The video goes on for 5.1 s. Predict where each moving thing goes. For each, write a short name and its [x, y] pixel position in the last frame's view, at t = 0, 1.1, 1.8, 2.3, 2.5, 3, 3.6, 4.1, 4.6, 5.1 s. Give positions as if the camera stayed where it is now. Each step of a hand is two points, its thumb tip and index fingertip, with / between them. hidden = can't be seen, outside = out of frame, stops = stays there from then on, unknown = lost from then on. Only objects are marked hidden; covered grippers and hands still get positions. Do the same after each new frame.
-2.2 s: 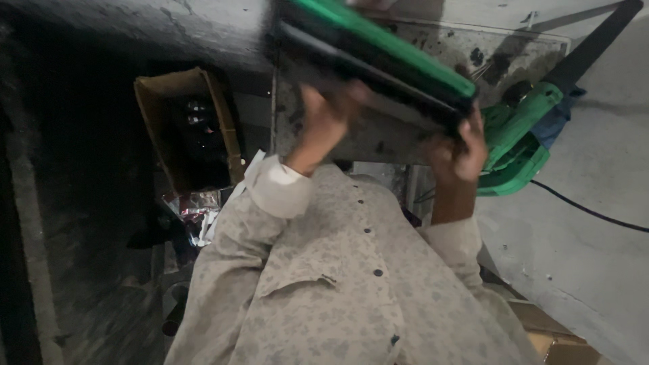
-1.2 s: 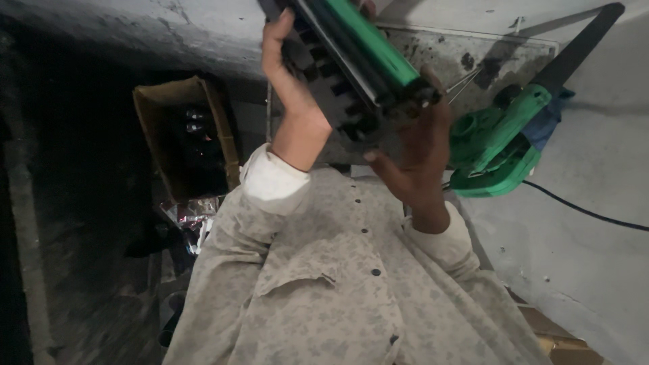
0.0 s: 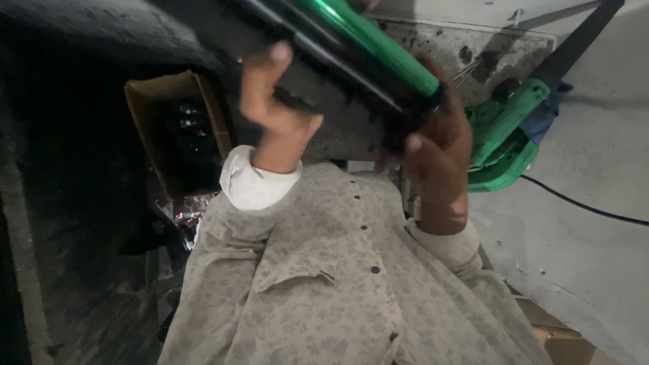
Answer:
black toner cartridge with green drum: [330, 51] [337, 57] [381, 54] [379, 58] [349, 62] [344, 70] [343, 73] [341, 71] [359, 129] [347, 121]
left hand: [303, 60]/[297, 44] [307, 25]/[298, 3] [292, 8]/outside [285, 6]/outside [248, 24]/[286, 5] [296, 62]/[304, 44] [293, 59]/[298, 56] [321, 87]/[322, 72] [368, 157]/[371, 112] [370, 146]/[391, 110]
right hand: [414, 145]/[421, 70] [418, 104]/[426, 65] [405, 129]/[450, 59] [409, 132]/[460, 69] [406, 124]/[426, 114] [458, 146]/[476, 101] [430, 150]/[473, 113] [417, 123]/[457, 97] [404, 144]/[411, 133] [414, 130]/[422, 127]

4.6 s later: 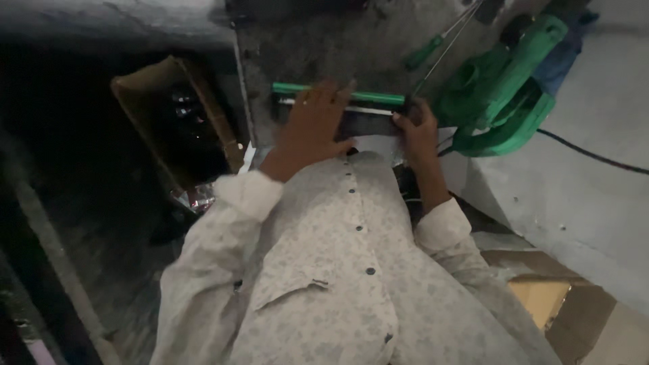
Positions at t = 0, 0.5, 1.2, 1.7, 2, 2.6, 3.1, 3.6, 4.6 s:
black toner cartridge with green drum: [340, 108] [327, 99] [320, 93] [318, 94] stops
long green-handled screwdriver: [433, 66] [433, 66] [434, 99] [414, 136] [411, 132] [418, 123] [435, 112] [450, 101] [391, 128]
left hand: [352, 142]/[347, 90] [357, 123]/[375, 78] [365, 110]/[368, 64] [374, 108]/[374, 65] [376, 108]/[373, 64] [375, 107]/[373, 64] [375, 108]/[375, 66] stops
right hand: [395, 116]/[402, 100] [406, 96]/[414, 90] [429, 129]/[435, 126] [430, 173]/[433, 173] [426, 169]/[430, 168] [432, 158]/[440, 156] [453, 145]/[460, 137] [460, 118]/[454, 105] [398, 166]/[393, 148]

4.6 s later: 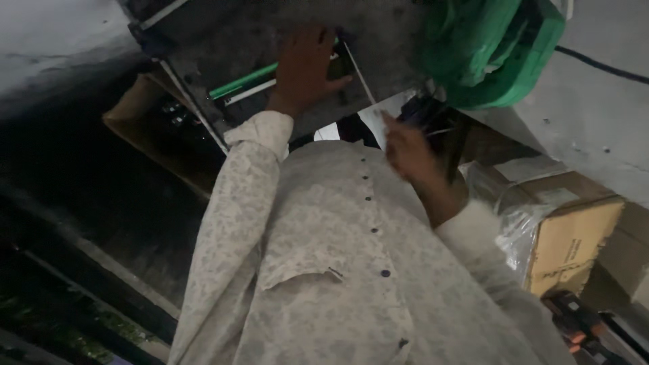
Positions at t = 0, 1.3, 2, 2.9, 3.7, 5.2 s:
black toner cartridge with green drum: [276, 86] [279, 86] [277, 91] [273, 88] [269, 91] [271, 109]
long green-handled screwdriver: [369, 95] [351, 97] [355, 99] [374, 89] [366, 105] [349, 68]
left hand: [349, 79]/[332, 29] [348, 72]/[326, 26] [348, 79]/[327, 31] [342, 76]/[321, 30] [328, 58]/[314, 32] [318, 82]/[313, 65]
right hand: [390, 134]/[381, 113] [357, 139]/[356, 122] [364, 138]/[364, 117] [402, 123]/[390, 105] [372, 135]/[367, 134] [333, 83]/[341, 75]

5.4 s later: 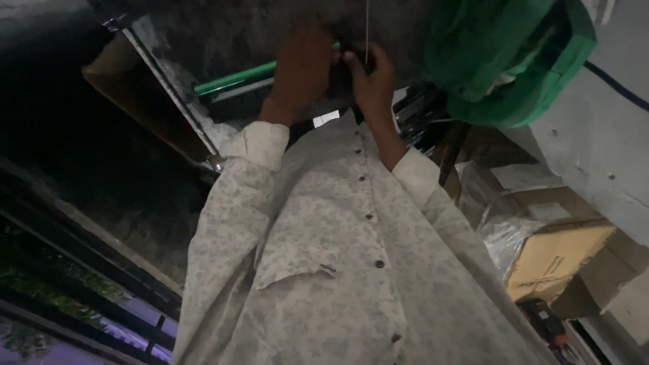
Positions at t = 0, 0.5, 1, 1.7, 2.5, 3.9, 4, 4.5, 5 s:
black toner cartridge with green drum: [274, 83] [276, 83] [284, 73] [303, 62] [325, 44] [334, 42] [332, 33] [298, 48] [282, 62]
long green-handled screwdriver: [367, 41] [379, 30] [384, 22] [382, 52] outside outside outside outside outside
left hand: [334, 53]/[329, 35] [334, 53]/[331, 34] [345, 41]/[345, 23] [249, 80]/[207, 74] [271, 42]/[241, 28] [245, 63]/[202, 43] [236, 72]/[199, 56] [189, 119]/[112, 111] [171, 136]/[82, 134]
right hand: [347, 54]/[353, 49] [350, 52]/[355, 52] [361, 41]/[365, 40] [393, 80]/[388, 70] [407, 45]/[408, 42] [473, 14]/[467, 6] outside outside [440, 7]/outside

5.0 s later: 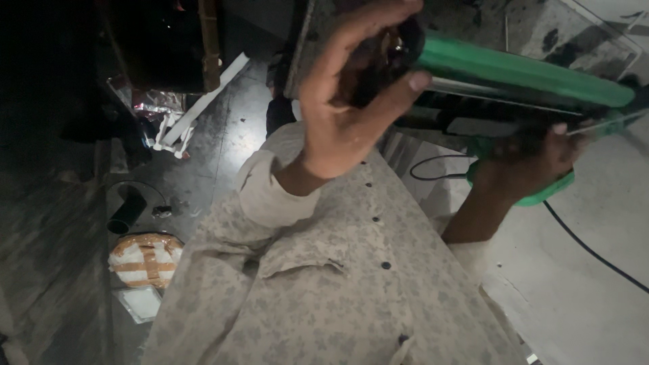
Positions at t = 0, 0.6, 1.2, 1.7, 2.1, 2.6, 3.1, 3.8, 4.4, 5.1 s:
black toner cartridge with green drum: [487, 91] [497, 101] [422, 106] [382, 131] [350, 110] [360, 73] [396, 96] [350, 43] [315, 26] [321, 24]
long green-handled screwdriver: [588, 127] [600, 149] [535, 135] [477, 153] [441, 134] [455, 129] [493, 149] [443, 129] [375, 147] [385, 145]
left hand: [419, 77]/[395, 20] [415, 77]/[391, 19] [345, 48]/[343, 36] [316, 75]/[317, 67] [284, 41]/[277, 28] [359, 133]/[411, 82] [386, 128]/[439, 91] [369, 90]/[410, 48] [334, 99]/[373, 53] [351, 100]/[387, 54]
right hand: [551, 128]/[578, 104] [567, 144]/[602, 119] [489, 137]/[488, 143] [437, 163]/[438, 159] [404, 143]/[404, 140] [408, 121]/[417, 126] [466, 180]/[429, 156] [430, 154]/[408, 145] [372, 180]/[370, 166] [391, 189]/[397, 172]

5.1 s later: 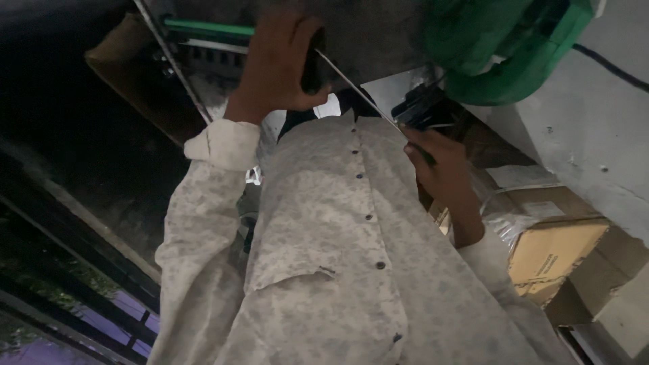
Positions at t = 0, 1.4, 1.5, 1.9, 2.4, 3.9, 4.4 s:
black toner cartridge with green drum: [243, 51] [231, 62] stops
long green-handled screwdriver: [375, 107] [353, 117] stops
left hand: [322, 85]/[314, 27] [307, 94]/[306, 49] [307, 91]/[309, 42] [298, 88]/[308, 39] [302, 87]/[312, 38] [307, 93]/[315, 40] [307, 92]/[314, 39]
right hand: [407, 147]/[404, 126] [375, 150]/[368, 147] [376, 147]/[368, 145] [375, 150]/[367, 149] stops

